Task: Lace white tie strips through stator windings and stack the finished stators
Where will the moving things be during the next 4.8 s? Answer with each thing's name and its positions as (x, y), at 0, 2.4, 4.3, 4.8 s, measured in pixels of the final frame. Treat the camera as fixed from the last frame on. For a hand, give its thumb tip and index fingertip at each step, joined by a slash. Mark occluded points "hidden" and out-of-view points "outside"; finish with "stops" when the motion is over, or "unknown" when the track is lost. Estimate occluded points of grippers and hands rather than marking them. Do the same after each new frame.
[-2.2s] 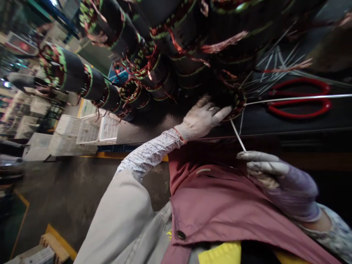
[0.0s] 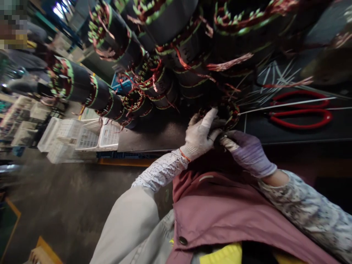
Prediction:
copper-wound stator: (223, 117) (195, 128) (189, 130) (116, 93)
red-handled scissors: (294, 110) (257, 159) (231, 133) (231, 133)
white tie strip: (227, 135) (222, 143) hidden hidden
left hand: (216, 128)/(217, 110) (205, 143)/(205, 130) (198, 147)/(201, 121) (134, 103)/(125, 82)
right hand: (220, 137)/(219, 139) (243, 151)/(247, 136) unknown

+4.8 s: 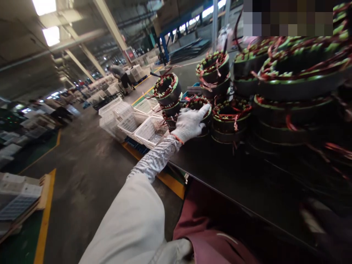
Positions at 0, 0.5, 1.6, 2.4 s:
copper-wound stator: (232, 114) (232, 114) (233, 115) (232, 132)
copper-wound stator: (229, 133) (229, 133) (231, 132) (236, 156)
left hand: (202, 124)/(207, 105) (201, 125)/(210, 106) (228, 131)/(239, 103) (233, 162)/(252, 146)

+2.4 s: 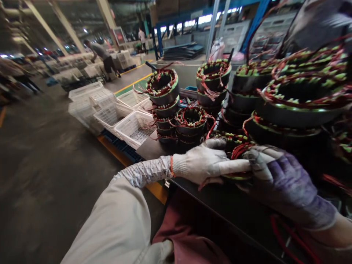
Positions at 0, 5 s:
copper-wound stator: (231, 149) (255, 203)
copper-wound stator: (231, 175) (231, 155)
left hand: (227, 181)/(247, 166) (189, 142)/(178, 131)

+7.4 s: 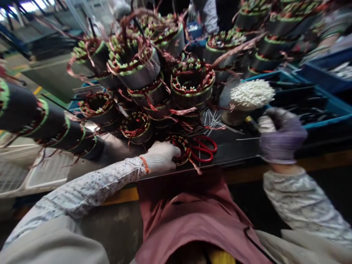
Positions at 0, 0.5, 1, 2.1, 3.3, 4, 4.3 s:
copper-wound stator: (176, 150) (176, 153) (179, 151) (178, 152) (178, 151) (182, 154) (179, 153)
white tie strip: hidden hidden hidden (186, 167) (186, 166) (184, 178) hidden
left hand: (172, 166)/(177, 160) (175, 170)/(175, 162) (178, 169)/(181, 158) (183, 162)/(186, 158) (182, 162)/(187, 160) (183, 166)/(184, 148) (180, 172)/(180, 152)

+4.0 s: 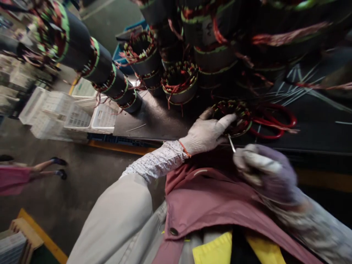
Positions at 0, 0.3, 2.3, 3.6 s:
white tie strip: (232, 144) hidden hidden (238, 136)
left hand: (227, 134)/(237, 113) (221, 139)/(231, 116) (225, 129)/(234, 123) (232, 129)/(238, 128)

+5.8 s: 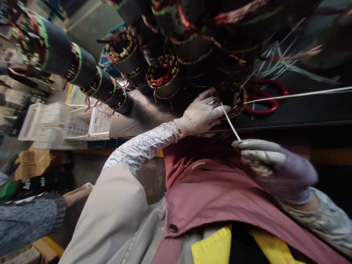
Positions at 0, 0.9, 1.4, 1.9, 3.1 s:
copper-wound stator: (228, 100) hidden hidden (215, 108) (226, 100)
white tie strip: (231, 123) hidden hidden hidden (270, 95)

